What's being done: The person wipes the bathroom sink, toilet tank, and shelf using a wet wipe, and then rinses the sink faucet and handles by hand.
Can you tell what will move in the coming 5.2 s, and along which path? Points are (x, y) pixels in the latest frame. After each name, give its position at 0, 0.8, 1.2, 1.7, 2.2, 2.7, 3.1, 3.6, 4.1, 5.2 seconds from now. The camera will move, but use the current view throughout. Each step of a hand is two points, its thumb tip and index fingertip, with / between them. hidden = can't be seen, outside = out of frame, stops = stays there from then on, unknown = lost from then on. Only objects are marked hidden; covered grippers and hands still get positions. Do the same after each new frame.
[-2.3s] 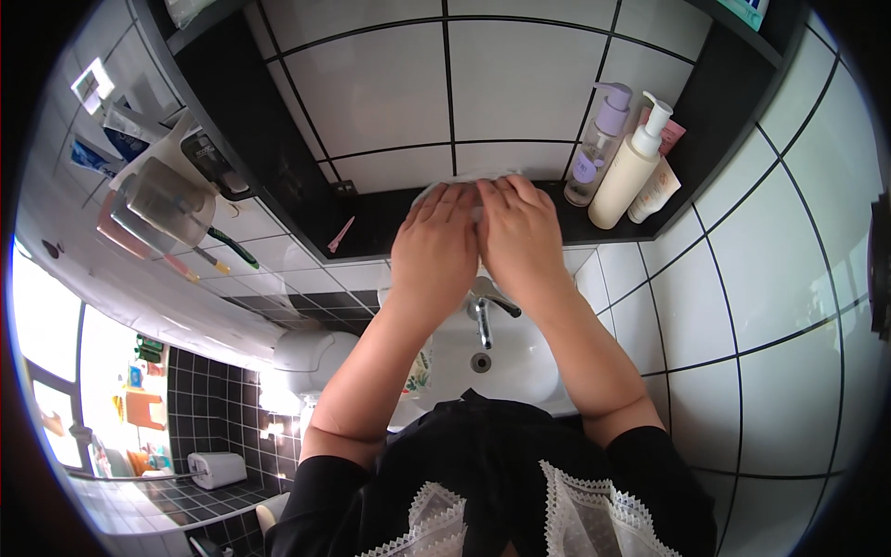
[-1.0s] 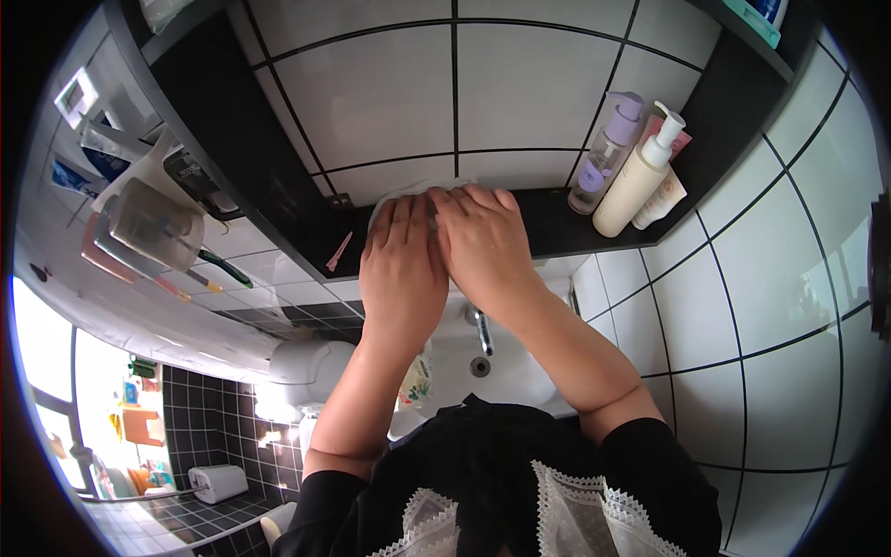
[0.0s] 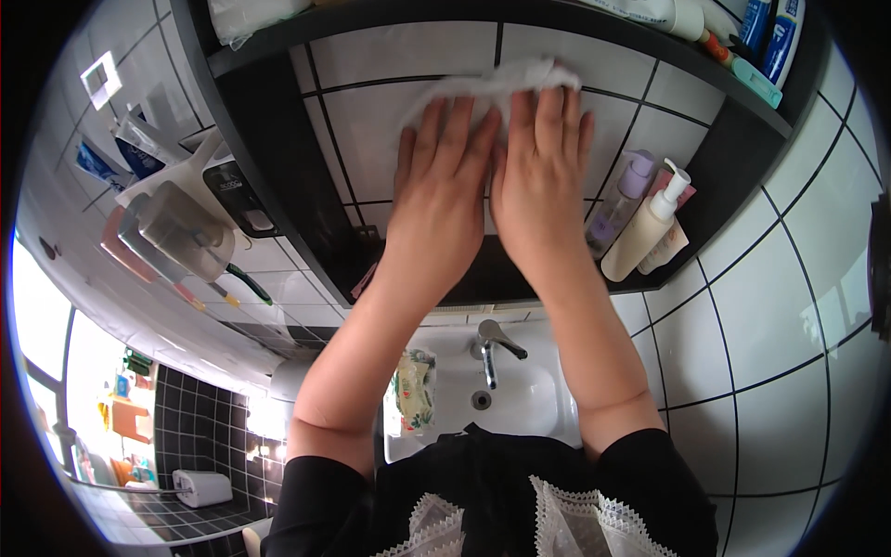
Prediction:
white wet wipe: (490, 92) (489, 172) (495, 165) (495, 263) (478, 247) (463, 247) (499, 250) (426, 246) (496, 249) (500, 248)
left hand: (475, 177)/(487, 119) (472, 234)/(483, 186) (479, 228)/(495, 178) (471, 299)/(486, 271) (464, 287)/(471, 249) (455, 292)/(462, 255) (480, 287)/(495, 252) (423, 298)/(426, 263) (479, 282)/(488, 248) (484, 283)/(496, 249)
right hand: (505, 143)/(522, 94) (507, 224)/(521, 176) (526, 213)/(532, 169) (527, 291)/(538, 271) (489, 289)/(493, 251) (469, 283)/(474, 247) (505, 283)/(519, 249) (431, 283)/(441, 252) (504, 280)/(517, 246) (508, 284)/(525, 244)

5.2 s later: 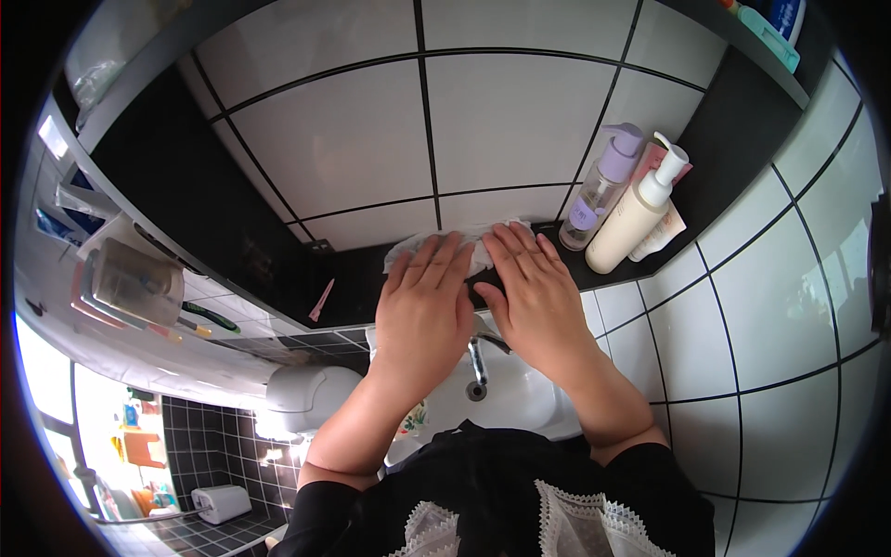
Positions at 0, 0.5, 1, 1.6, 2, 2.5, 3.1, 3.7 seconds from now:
white wet wipe: (471, 246) (395, 257) (478, 240) (430, 244) (428, 249) (483, 284) (396, 274) (478, 250)
left hand: (455, 287)/(465, 248) (386, 298)/(391, 256) (469, 284)/(477, 243) (429, 296)/(442, 257) (415, 294)/(422, 258) (457, 337)/(478, 300) (396, 334)/(394, 296) (471, 298)/(480, 264)
right hand: (483, 285)/(498, 239) (406, 297)/(414, 250) (484, 280)/(496, 234) (446, 293)/(449, 246) (438, 293)/(443, 250) (511, 325)/(523, 286) (412, 309)/(413, 267) (501, 277)/(498, 250)

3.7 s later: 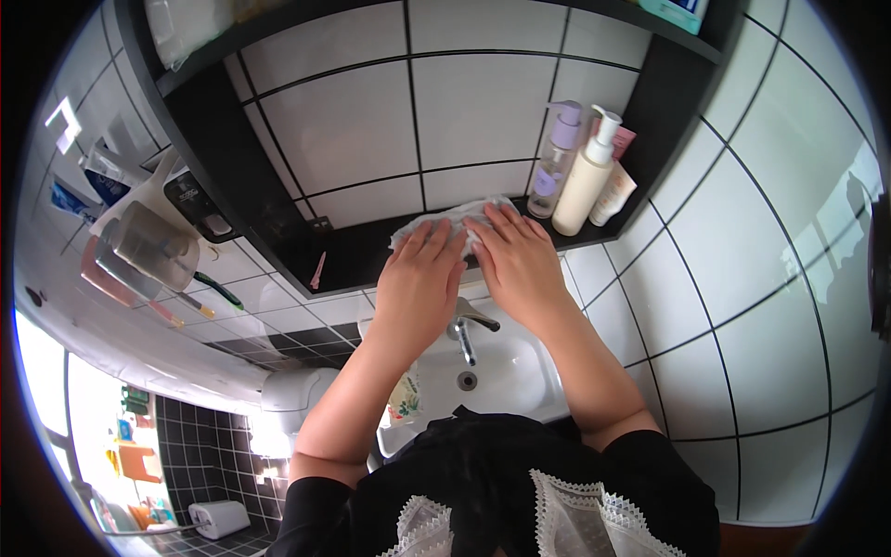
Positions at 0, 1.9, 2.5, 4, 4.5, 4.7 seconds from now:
white wet wipe: (459, 223) (379, 245) (475, 237) (535, 237) (479, 367) (456, 395)
left hand: (456, 264)/(462, 234) (373, 292)/(379, 262) (464, 268)/(475, 246) (526, 272)/(544, 252) (400, 382)/(388, 357) (390, 388)/(359, 378)
right hand: (481, 246)/(477, 223) (394, 266)/(389, 239) (512, 268)/(502, 242) (563, 282)/(554, 269) (488, 349)/(484, 358) (443, 375)/(446, 375)

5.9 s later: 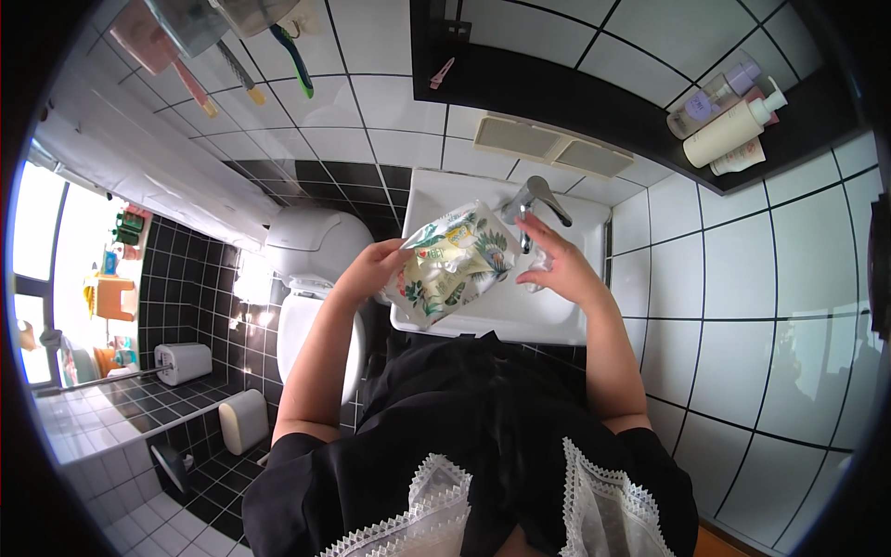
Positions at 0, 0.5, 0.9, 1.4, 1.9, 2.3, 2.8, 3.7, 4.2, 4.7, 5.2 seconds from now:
white wet wipe: (535, 273) (556, 278) (625, 219) (631, 197) (664, 205) (687, 210) (664, 195) (664, 172) (703, 209) (713, 230) (673, 168)
leaf-patterned tissue pack: (452, 262) (495, 251) (605, 124) (607, 74) (574, 62) (573, 69) stops
cream pump bottle: (727, 132) (727, 132) (727, 132) (727, 132) (727, 132) (728, 131) (701, 123) (695, 92) (704, 91) stops
clear bottle with purple pump: (709, 100) (709, 100) (709, 100) (709, 100) (709, 100) (709, 100) (709, 100) (694, 54) stops
small cream tube: (739, 159) (739, 159) (739, 159) (739, 159) (739, 159) (739, 159) (739, 159) (739, 159) (737, 155) (734, 162) (697, 106)
left hand: (410, 252)/(419, 251) (406, 237)/(403, 191) (509, 215)/(496, 145) (484, 121)/(444, 72) (514, 145)/(520, 105) (644, 217)/(680, 188) (639, 181)/(668, 156) (676, 114)/(687, 61) (676, 126)/(696, 82) (674, 183)/(697, 166) (649, 176)/(673, 165)
right hand: (521, 278)/(519, 219) (568, 266)/(556, 232) (663, 167)/(672, 147) (635, 153)/(693, 129) (585, 169)/(615, 121) (699, 153)/(735, 152) (665, 151)/(700, 137) (672, 123)/(684, 97) (732, 164)/(750, 153) (735, 170)/(738, 167) (695, 101)/(693, 86)

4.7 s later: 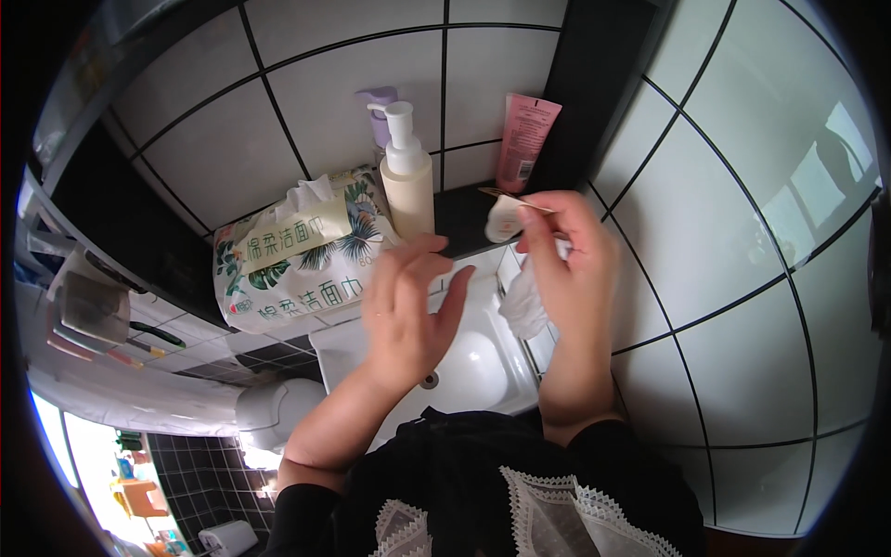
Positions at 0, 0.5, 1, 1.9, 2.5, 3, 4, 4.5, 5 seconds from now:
white wet wipe: (523, 301) (464, 254) (523, 263) (472, 337) hidden hidden (473, 229) (467, 213) (473, 216)
small cream tube: (508, 214) (445, 180) stops
small gold hair clip: (491, 192) (495, 194) (497, 195) (434, 319) (238, 319) hidden hidden hidden hidden
left hand: (461, 277)/(453, 263) (433, 288)/(421, 286) (458, 306)/(455, 300) (427, 326)/(426, 315) (251, 347)/(239, 338) (265, 338)/(257, 332) (455, 329)/(459, 303) (454, 313)/(460, 291) (444, 313)/(452, 304)
right hand: (522, 215)/(526, 207) (452, 167)/(446, 149) (509, 202)/(509, 189) (447, 322)/(437, 316) (256, 331)/(253, 341) (270, 320)/(249, 315) (482, 220)/(509, 187) (467, 249)/(460, 223) (465, 261)/(465, 225)

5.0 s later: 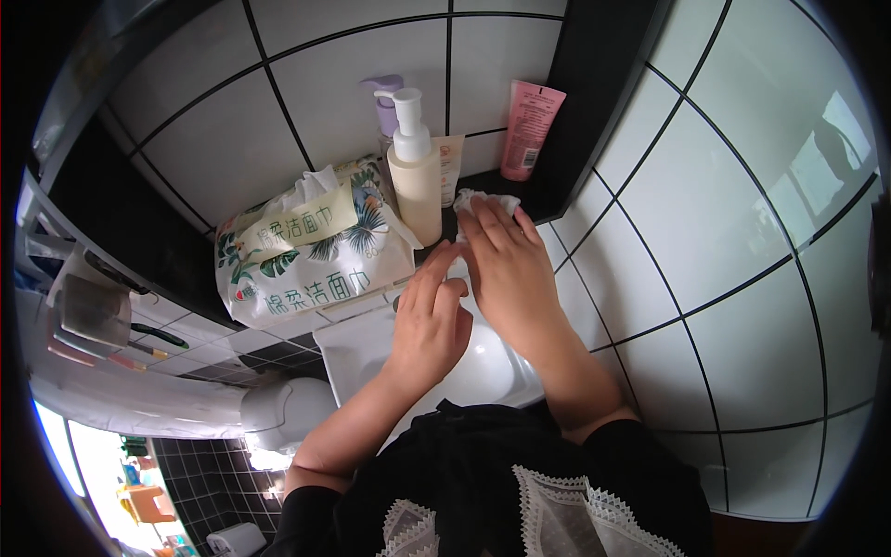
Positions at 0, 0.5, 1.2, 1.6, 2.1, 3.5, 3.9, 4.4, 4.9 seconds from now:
white wet wipe: (479, 206) (489, 195) (540, 213) (542, 213) (518, 181) (517, 192) (480, 228) (509, 223) (518, 202)
pink tube: (530, 131) (530, 131) (527, 126) (530, 143) (472, 196) (490, 307) (470, 320) (493, 318) (459, 324)
left hand: (451, 305)/(460, 294) (459, 298)/(461, 289) (532, 178)/(519, 126) (535, 166)/(510, 132) (489, 228)/(456, 198) (467, 321)/(475, 301) (440, 325)/(454, 314) (468, 308)/(470, 310) (435, 330)/(445, 321)
right hand: (472, 251)/(471, 215) (473, 233)/(478, 200) (508, 254)/(509, 218) (511, 256)/(510, 228) (476, 216)/(478, 188) (518, 225)/(518, 202) (473, 263)/(469, 248) (502, 255)/(493, 237) (507, 238)/(515, 206)

